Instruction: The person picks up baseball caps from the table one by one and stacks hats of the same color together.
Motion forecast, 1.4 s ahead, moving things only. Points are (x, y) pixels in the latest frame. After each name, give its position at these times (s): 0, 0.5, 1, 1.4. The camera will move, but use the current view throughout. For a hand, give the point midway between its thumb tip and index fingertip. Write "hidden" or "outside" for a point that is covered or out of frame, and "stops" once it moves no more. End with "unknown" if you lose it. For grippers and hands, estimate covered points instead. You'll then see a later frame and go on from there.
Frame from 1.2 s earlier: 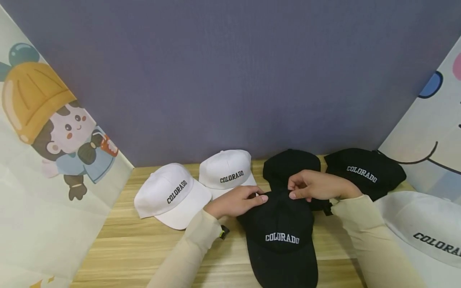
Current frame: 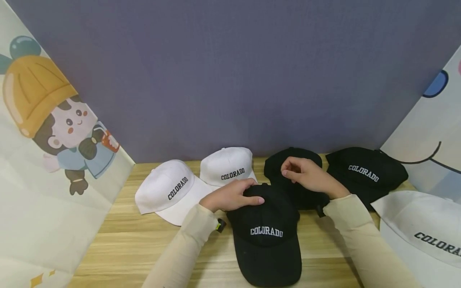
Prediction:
left hand: (262, 199) (265, 194) (265, 192) (263, 188)
right hand: (286, 174) (304, 157) (301, 154) (298, 151)

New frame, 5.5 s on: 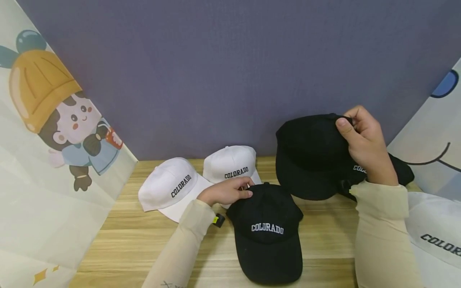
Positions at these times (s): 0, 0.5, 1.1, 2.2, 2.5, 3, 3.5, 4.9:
black COLORADO baseball cap: (267, 230) (266, 230) (265, 278) (265, 278) (265, 278) hidden hidden hidden
plain black baseball cap: (312, 155) (305, 162) (283, 187) (267, 214) (269, 220) (268, 233) stops
left hand: (255, 194) (255, 192) (248, 153) (253, 181) (254, 184) (257, 189) (255, 188) (251, 191)
right hand: (346, 123) (336, 127) (301, 145) (288, 169) (291, 178) (296, 191) (288, 189) (295, 206)

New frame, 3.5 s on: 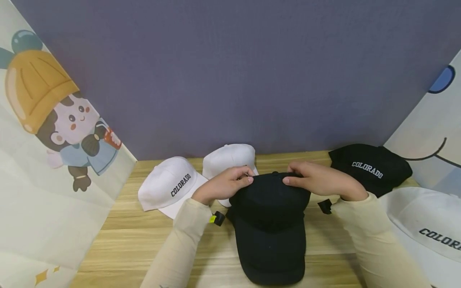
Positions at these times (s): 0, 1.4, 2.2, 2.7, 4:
plain black baseball cap: (270, 225) (268, 227) (270, 231) (271, 232) (273, 234)
left hand: (256, 183) (252, 186) (253, 190) (255, 197) (259, 194)
right hand: (289, 182) (296, 199) (301, 198) (301, 199) (283, 193)

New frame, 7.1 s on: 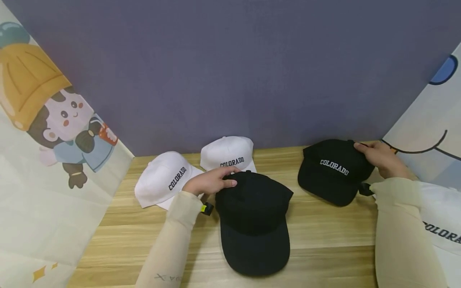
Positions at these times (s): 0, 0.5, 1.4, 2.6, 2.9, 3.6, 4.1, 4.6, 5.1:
plain black baseball cap: (254, 222) (246, 221) (242, 222) (242, 261) hidden hidden hidden hidden hidden
black COLORADO baseball cap: (334, 170) (331, 162) (296, 169) (251, 205) (249, 216) (245, 225) stops
left hand: (241, 181) (235, 182) (231, 177) (227, 170) (227, 178) (222, 189) (219, 192) (231, 185) (240, 189)
right hand: (360, 145) (356, 133) (331, 130) (277, 166) (275, 176) (267, 189) (263, 188) stops

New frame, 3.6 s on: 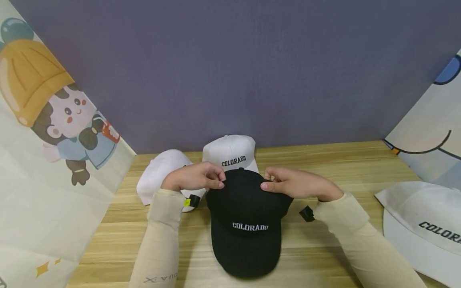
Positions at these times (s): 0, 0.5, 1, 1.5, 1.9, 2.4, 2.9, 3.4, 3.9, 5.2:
white COLORADO baseball cap: (230, 157) (230, 157) (230, 157) (230, 157) (230, 157) (230, 157) (230, 157) (230, 157) (228, 157) (254, 150)
left hand: (224, 187) (221, 191) (233, 184) (242, 188) stops
right hand: (269, 188) (265, 187) (264, 188) (264, 189) (263, 189) (266, 178) (268, 164) (259, 154) (251, 149) (284, 140)

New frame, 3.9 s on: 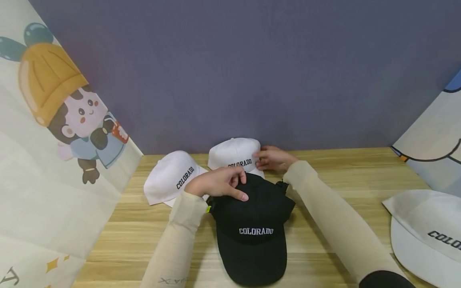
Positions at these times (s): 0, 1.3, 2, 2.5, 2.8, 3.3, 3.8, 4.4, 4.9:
white COLORADO baseball cap: (236, 159) (263, 153) (309, 169) (321, 184) (315, 188) (321, 189) (321, 190) (325, 199) (326, 199)
left hand: (246, 191) (247, 191) (247, 191) (247, 190) (247, 190) (247, 190) (258, 194) (266, 203) (224, 162)
right hand: (257, 152) (290, 144) (344, 153) (353, 164) (353, 166) (351, 163) (344, 163) (346, 168) (348, 170)

